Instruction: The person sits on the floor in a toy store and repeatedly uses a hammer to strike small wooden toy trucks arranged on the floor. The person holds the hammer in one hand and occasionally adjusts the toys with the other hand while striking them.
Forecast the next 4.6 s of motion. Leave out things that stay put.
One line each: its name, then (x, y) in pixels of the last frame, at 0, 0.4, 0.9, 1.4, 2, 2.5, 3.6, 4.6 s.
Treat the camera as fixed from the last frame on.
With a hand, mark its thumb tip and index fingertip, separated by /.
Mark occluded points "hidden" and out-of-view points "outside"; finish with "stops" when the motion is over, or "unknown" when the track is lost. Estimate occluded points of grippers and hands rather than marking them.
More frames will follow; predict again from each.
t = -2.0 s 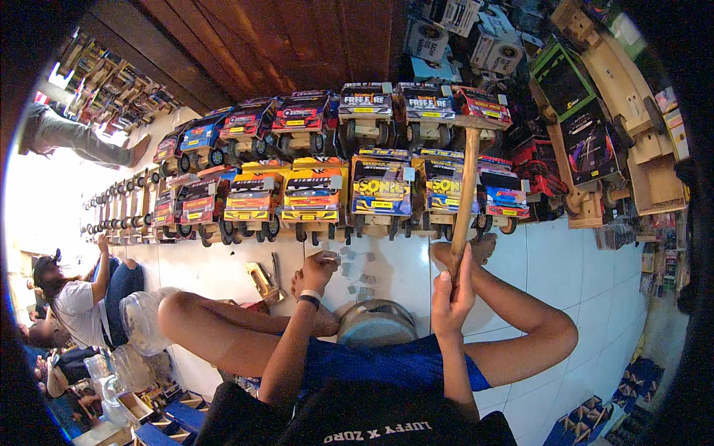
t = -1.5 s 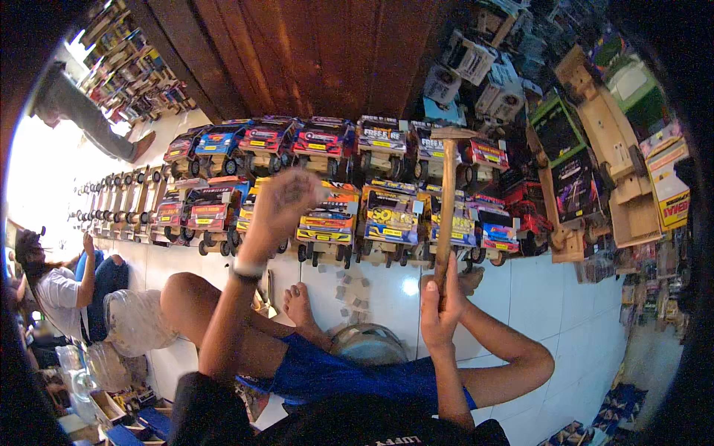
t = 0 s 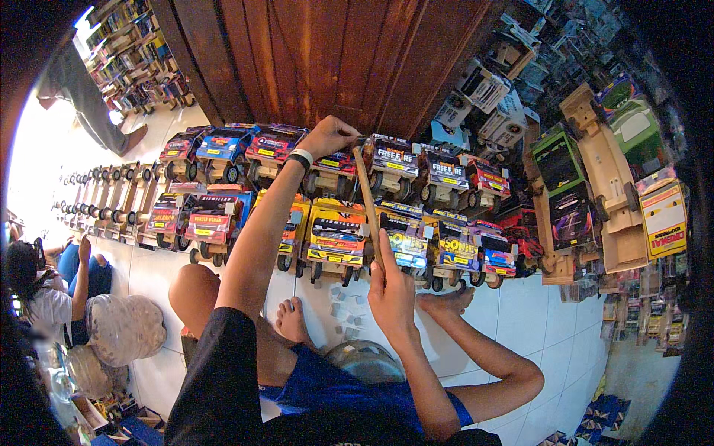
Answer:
wooden-handled hammer: (369, 206) (370, 203) (369, 204) (373, 196) (368, 205) (432, 272) (428, 251) (355, 200)
small gray square piece: hidden hidden hidden hidden hidden hidden (334, 303) (293, 130)
left hand: (355, 139)/(359, 137) (355, 139)/(358, 138) (356, 139)/(357, 137) (357, 139)/(358, 138) (358, 139)/(362, 140) (345, 303)/(349, 303) (333, 307)/(335, 296) (294, 130)/(294, 126)
right hand: (375, 267)/(387, 230) (373, 266)/(388, 228) (378, 263)/(390, 227) (378, 264)/(392, 226) (380, 265)/(390, 225) (423, 339)/(438, 312) (416, 323)/(430, 295) (368, 270)/(378, 231)

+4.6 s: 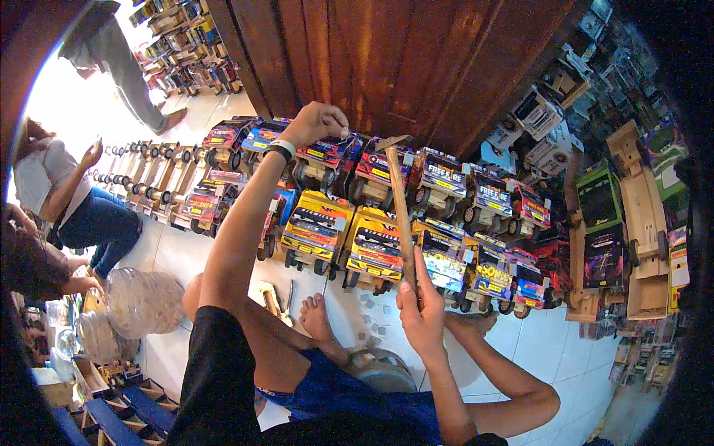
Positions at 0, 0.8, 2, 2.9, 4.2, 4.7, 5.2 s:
wooden-handled hammer: (402, 214) (365, 195) (357, 187) (449, 229) (431, 229) (378, 203) (332, 175)
small gray square piece: hidden hidden hidden hidden (368, 322) (286, 125) (291, 129)
left hand: (345, 132)/(345, 129) (342, 131)/(343, 130) (339, 130)/(344, 136) (332, 221)/(346, 233) (373, 326)/(376, 321) (287, 122)/(290, 121) (291, 126)/(292, 126)
right hand: (404, 286)/(419, 248) (375, 260)/(385, 219) (375, 255)/(381, 207) (448, 296)/(463, 260) (432, 303)/(444, 268) (392, 278)/(399, 239) (358, 237)/(355, 199)

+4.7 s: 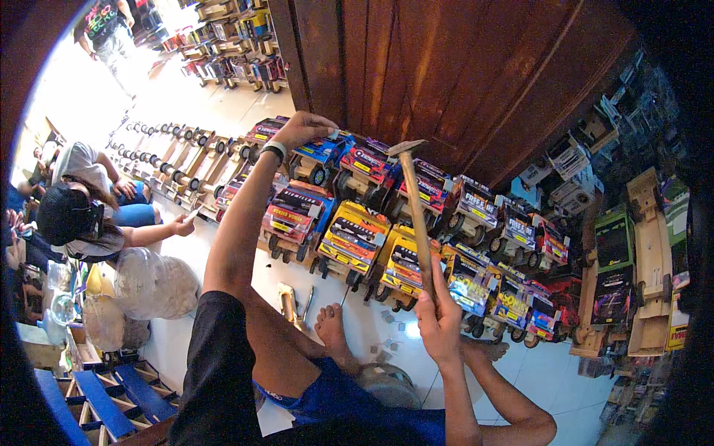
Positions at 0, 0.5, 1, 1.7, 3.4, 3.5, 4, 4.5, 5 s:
wooden-handled hammer: (418, 223) (378, 190) (356, 182) (347, 177) (457, 211) (464, 216) (474, 226) (475, 232) (446, 198)
small gray square piece: hidden hidden hidden hidden hidden hidden hidden (368, 328) (298, 256)
left hand: (333, 131)/(335, 130) (335, 135)/(335, 135) (331, 134)/(336, 136) (333, 131)/(338, 133) (320, 188)/(321, 186) (320, 240)/(322, 241) (366, 344)/(370, 338) (369, 331)/(371, 326) (299, 254)/(303, 253)
right hand: (423, 297)/(433, 260) (395, 254)/(397, 217) (377, 241)/(380, 202) (369, 235)/(369, 195) (453, 289)/(466, 253) (459, 292)/(475, 256) (460, 306)/(481, 269) (462, 307)/(481, 273) (441, 276)/(455, 242)

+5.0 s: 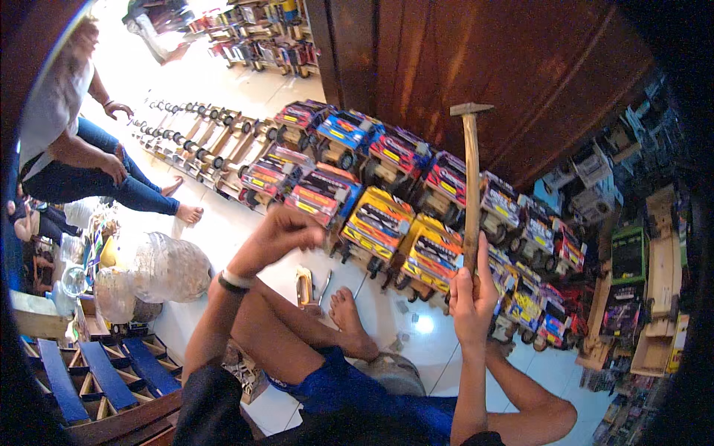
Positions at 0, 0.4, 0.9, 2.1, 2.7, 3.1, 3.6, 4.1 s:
wooden-handled hammer: (472, 192) (422, 160) (378, 157) (326, 128) (329, 136) (330, 136) (326, 137) (325, 127)
small gray square piece: (322, 237) (305, 107) (321, 110) (314, 101) (321, 105) (322, 104) (323, 105) (314, 102)
left hand: (324, 236)/(327, 235) (305, 103)/(308, 105) (321, 106)/(318, 108) (318, 101)/(319, 105) stops
right hand: (462, 269)/(478, 236) (428, 237)/(439, 200) (396, 218)/(400, 183) (357, 182)/(350, 149) (356, 183)/(352, 150) (357, 183)/(353, 153) (355, 183)/(350, 150) (356, 180)/(352, 145)

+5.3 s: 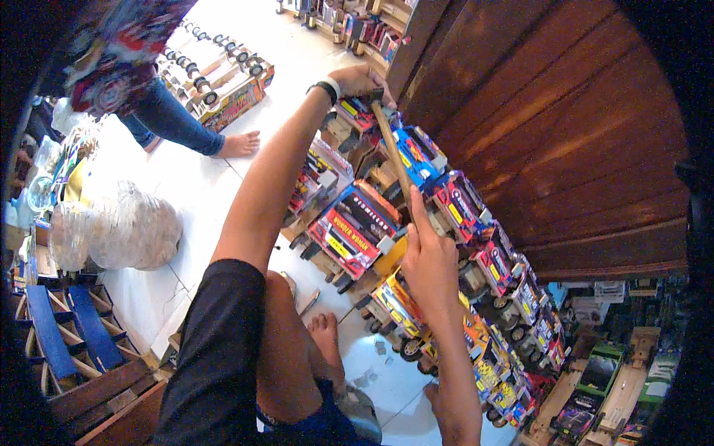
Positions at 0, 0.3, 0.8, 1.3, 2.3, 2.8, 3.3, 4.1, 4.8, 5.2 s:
wooden-handled hammer: (394, 156) (393, 154) (475, 221) (532, 356) (485, 434) outside outside outside outside outside
bunch of small gray square pieces: (376, 362) (376, 362) (376, 362) (376, 362) (376, 362) (376, 362) (380, 382) (391, 390) (378, 375) (372, 367)
left hand: (379, 97)/(381, 103) (381, 99)/(384, 105) (386, 111)/(385, 108) (304, 162)/(308, 152) (360, 364)/(359, 324) (335, 380)/(381, 354) (336, 374)/(378, 391) (367, 397)/(381, 402) (370, 376)/(375, 369) (372, 364)/(378, 356)
right hand: (410, 227)/(419, 183) (410, 231)/(419, 187) (461, 313)/(484, 272) (483, 415)/(507, 389) outside outside outside outside outside outside

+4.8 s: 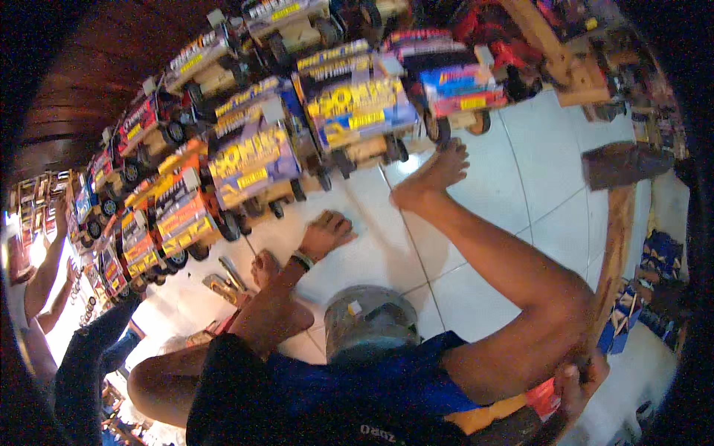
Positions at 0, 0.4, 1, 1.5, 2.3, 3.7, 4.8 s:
wooden-handled hammer: (614, 256) (579, 224) (614, 181) (586, 185) (634, 179) (671, 285) (666, 286)
bunch of small gray square pieces: (344, 231) (325, 237) (340, 244) (339, 224) (316, 236) (336, 236) (342, 260)
left hand: (351, 235)/(344, 226) (329, 230)/(324, 219) (344, 261)/(340, 228) (355, 227)/(348, 217) (322, 226)/(318, 227) (343, 240)/(332, 222) (333, 240)/(345, 240)
right hand: (564, 369)/(568, 348) (545, 360)/(555, 343) (572, 339)/(573, 323) (572, 324)/(571, 314) (599, 312)/(595, 267) (617, 353)/(621, 299) (621, 331)/(631, 281)

